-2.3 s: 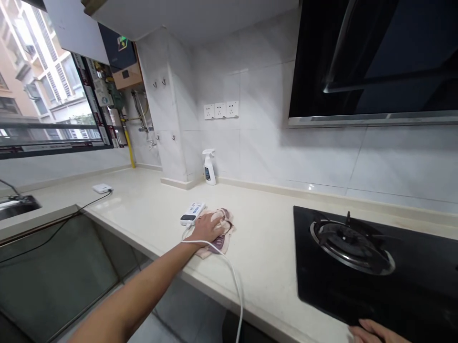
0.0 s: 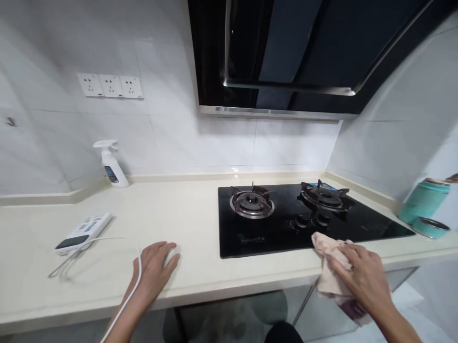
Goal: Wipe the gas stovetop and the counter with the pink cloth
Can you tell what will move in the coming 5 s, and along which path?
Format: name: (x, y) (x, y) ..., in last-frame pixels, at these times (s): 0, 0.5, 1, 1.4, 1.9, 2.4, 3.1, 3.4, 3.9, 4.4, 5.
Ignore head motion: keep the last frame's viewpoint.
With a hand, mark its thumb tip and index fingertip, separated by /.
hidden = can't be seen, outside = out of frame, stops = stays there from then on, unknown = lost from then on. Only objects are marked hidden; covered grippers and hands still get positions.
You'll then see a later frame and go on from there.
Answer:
pink cloth with purple patch: (341, 276) (278, 240) (230, 245) (278, 240) (283, 214) (286, 199) (282, 211) (280, 215) (277, 226) (279, 229) (349, 258)
right hand: (331, 258)/(331, 254) (262, 239)/(262, 226) (220, 258)/(215, 251) (273, 241)/(265, 235) unknown

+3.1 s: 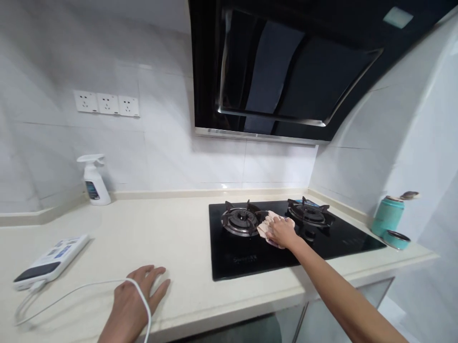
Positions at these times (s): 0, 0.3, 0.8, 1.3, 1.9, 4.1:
pink cloth with purple patch: (273, 228) (272, 232) (269, 244) (272, 247) (337, 273) (274, 217)
right hand: (268, 232)/(269, 227) (268, 234)/(270, 230) (263, 233)/(263, 238) (252, 245)/(252, 244) (330, 271)/(331, 274) (265, 215)/(266, 213)

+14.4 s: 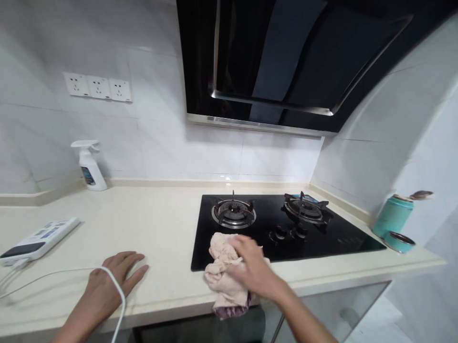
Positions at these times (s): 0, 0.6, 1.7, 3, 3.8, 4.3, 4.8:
pink cloth with purple patch: (230, 273) (262, 272) (229, 271) (192, 248) (195, 203) (117, 213) (182, 227)
left hand: (140, 265)/(142, 259) (142, 266)/(141, 259) (142, 267)/(144, 259) (198, 237)/(198, 221) (193, 198)/(190, 191) (123, 207)/(114, 204) (185, 218)/(184, 211)
right hand: (230, 267)/(230, 241) (262, 254)/(258, 247) (215, 276)/(211, 262) (202, 221)/(197, 225) unknown

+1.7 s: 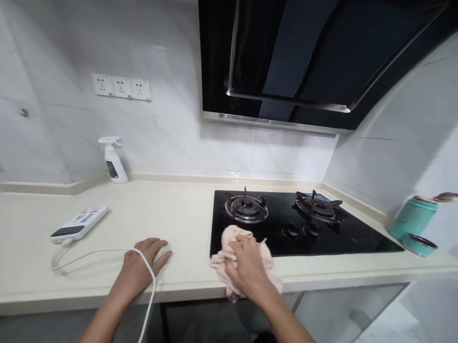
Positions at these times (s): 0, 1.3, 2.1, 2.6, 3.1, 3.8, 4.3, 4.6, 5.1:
pink cloth with purple patch: (242, 261) (205, 239) (206, 197) (136, 204) (195, 219) (229, 195) (210, 204) (203, 220) (206, 202)
left hand: (165, 251)/(166, 245) (213, 227)/(212, 213) (205, 192)/(202, 185) (143, 198)/(134, 195) (199, 211)/(198, 204) (229, 192)/(228, 187) (212, 204)/(210, 201) (203, 225)/(204, 220) (211, 200)/(210, 191)
right hand: (232, 262)/(228, 250) (218, 212)/(213, 216) unknown

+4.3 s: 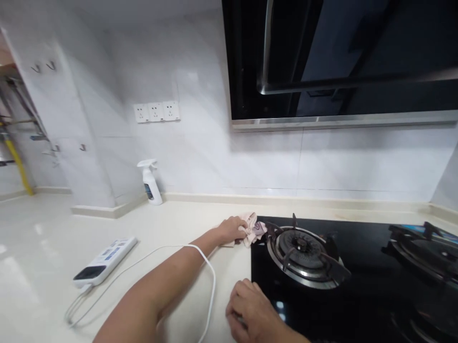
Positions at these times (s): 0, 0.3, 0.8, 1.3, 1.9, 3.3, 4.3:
pink cloth with purple patch: (247, 230) (238, 256) (239, 226) (172, 222) (225, 262) (146, 338) outside
left hand: (250, 235)/(247, 229) (240, 275)/(240, 263) (249, 228)/(246, 215) (184, 222)/(177, 214) (237, 265)/(235, 246) outside/(165, 307) outside
right hand: (232, 317)/(231, 321) (235, 309)/(229, 318) (241, 315)/(233, 323) unknown

